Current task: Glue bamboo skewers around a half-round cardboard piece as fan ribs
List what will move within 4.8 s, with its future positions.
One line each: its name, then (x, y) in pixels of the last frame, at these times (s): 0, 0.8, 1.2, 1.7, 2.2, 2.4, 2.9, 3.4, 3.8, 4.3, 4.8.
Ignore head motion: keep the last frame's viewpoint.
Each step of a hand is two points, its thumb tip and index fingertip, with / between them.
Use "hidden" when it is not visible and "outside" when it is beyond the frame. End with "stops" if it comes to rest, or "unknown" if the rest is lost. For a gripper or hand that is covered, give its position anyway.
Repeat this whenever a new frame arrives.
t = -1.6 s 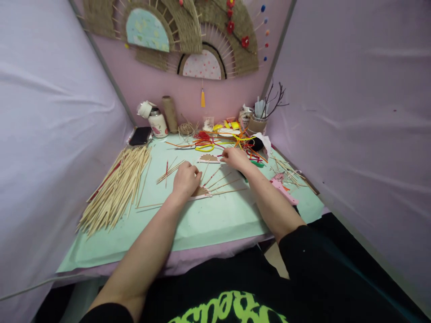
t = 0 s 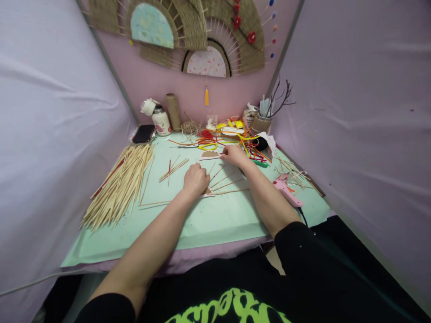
left hand: (207, 174)/(205, 176) (202, 188)/(198, 180) (204, 189)/(200, 181) (205, 187)/(201, 176) (202, 180)/(203, 178) stops
right hand: (221, 157)/(223, 155) (210, 173)/(206, 173) (209, 177)/(206, 179) (214, 165)/(210, 164) (211, 156)/(209, 156) (208, 156)/(208, 157) (213, 159)/(211, 153) (212, 167)/(210, 162) (214, 164)/(212, 159) (215, 163)/(213, 157) (218, 159)/(216, 154)

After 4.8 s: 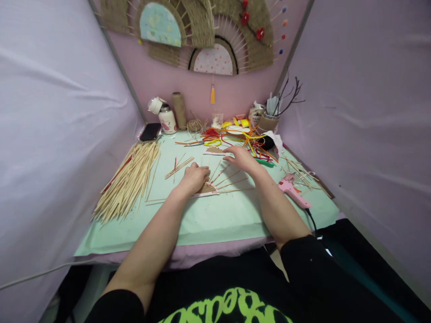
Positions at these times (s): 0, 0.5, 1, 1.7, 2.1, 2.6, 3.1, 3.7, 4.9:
pink hot glue gun: (292, 189) (292, 189) (290, 187) (289, 185) (289, 186) (315, 182) (289, 184) (253, 188) (236, 191)
thin bamboo skewer: (232, 184) (232, 184) (232, 184) (232, 184) (232, 184) (238, 181) (215, 166) (177, 167) (192, 173)
left hand: (208, 177)/(208, 181) (208, 176)/(207, 180) (201, 166)/(204, 164) (196, 188)/(199, 184) (205, 186)/(208, 185) (231, 180)/(229, 182) (222, 160)/(222, 162) (182, 169)/(179, 169) (197, 175)/(192, 175)
right hand: (224, 157)/(221, 152) (228, 152)/(226, 148) (246, 152)/(243, 146) (285, 190)/(294, 190) (287, 191)/(291, 190) (312, 188)/(301, 191) (289, 190)/(277, 192) (256, 191)/(250, 201) (237, 192)/(239, 205)

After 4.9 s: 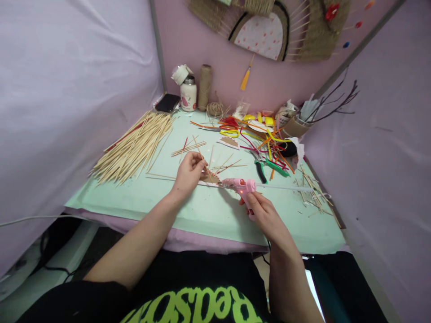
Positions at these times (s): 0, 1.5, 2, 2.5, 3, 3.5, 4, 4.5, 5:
pink hot glue gun: (244, 190) (292, 196) (306, 205) (316, 214) stops
thin bamboo skewer: (201, 157) (218, 163) (240, 178) (238, 179) stops
left hand: (207, 161)/(202, 160) (224, 158)/(224, 157) (238, 177)/(240, 178) (234, 171)/(237, 172) (217, 179)/(222, 183) (219, 181)/(224, 183) stops
right hand: (246, 192)/(242, 205) (292, 203)/(289, 197) (298, 197)/(299, 186) (248, 177)/(242, 180) stops

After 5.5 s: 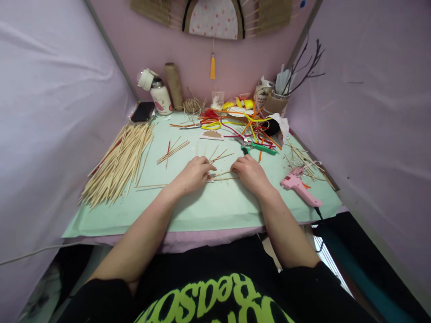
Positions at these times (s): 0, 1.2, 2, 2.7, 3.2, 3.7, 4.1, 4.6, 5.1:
left hand: (209, 173)/(217, 171) (212, 168)/(214, 173) (198, 183)/(206, 179) stops
right hand: (234, 168)/(231, 172) (250, 157)/(244, 155) (220, 177)/(213, 177) stops

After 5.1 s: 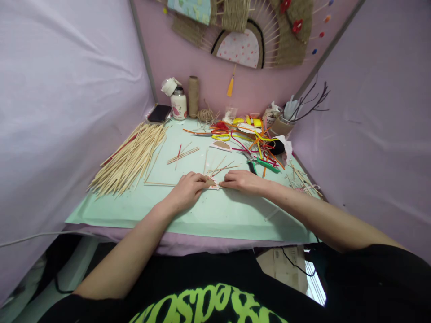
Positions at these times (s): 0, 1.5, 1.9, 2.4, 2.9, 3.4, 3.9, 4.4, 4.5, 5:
pink hot glue gun: (300, 194) (300, 194) (300, 194) (300, 194) (300, 194) (300, 194) (298, 199) (303, 200) (307, 199) (310, 196)
left hand: (204, 187)/(214, 186) (204, 187)/(213, 187) (204, 187)/(213, 187) (204, 188)/(212, 187) (204, 188)/(212, 187) (206, 181)/(213, 180) (224, 175)/(227, 177) (221, 164)/(222, 166) (222, 166)/(222, 167) (225, 163)/(225, 166)
right hand: (226, 186)/(219, 186) (226, 186)/(219, 186) (226, 186)/(219, 185) (226, 186)/(219, 185) (226, 185)/(218, 183) (291, 182)/(287, 176) (294, 203)/(301, 196) (293, 202)/(298, 202) (298, 203)/(300, 202) (301, 202)/(302, 199)

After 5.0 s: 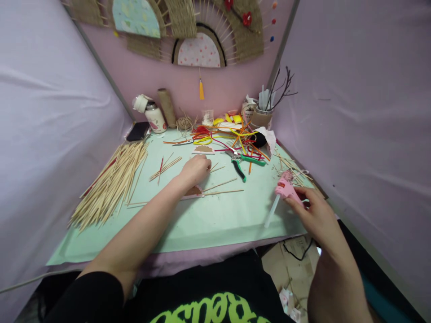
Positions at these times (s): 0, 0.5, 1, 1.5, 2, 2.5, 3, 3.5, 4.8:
pink hot glue gun: (286, 189) (284, 187) (234, 190) (174, 203) (169, 205) (168, 206) (165, 208) (167, 206) (243, 199)
thin bamboo skewer: (215, 170) (200, 156) (183, 164) (183, 157) (183, 157) (183, 156) (183, 156) (183, 156) (199, 171)
left hand: (207, 169)/(208, 171) (209, 148)/(209, 152) (178, 157)/(174, 157) (175, 161)/(173, 160) (175, 161)/(174, 161) (175, 162)/(173, 161) (176, 162)/(174, 161) (176, 162)/(174, 162) (197, 166)/(193, 164)
right hand: (285, 195)/(288, 190) (285, 195)/(285, 188) (264, 185)/(253, 189) (221, 188)/(219, 199) (215, 189)/(217, 203) (214, 189)/(218, 203) (214, 189)/(218, 202) (216, 188)/(220, 201) (259, 186)/(260, 177)

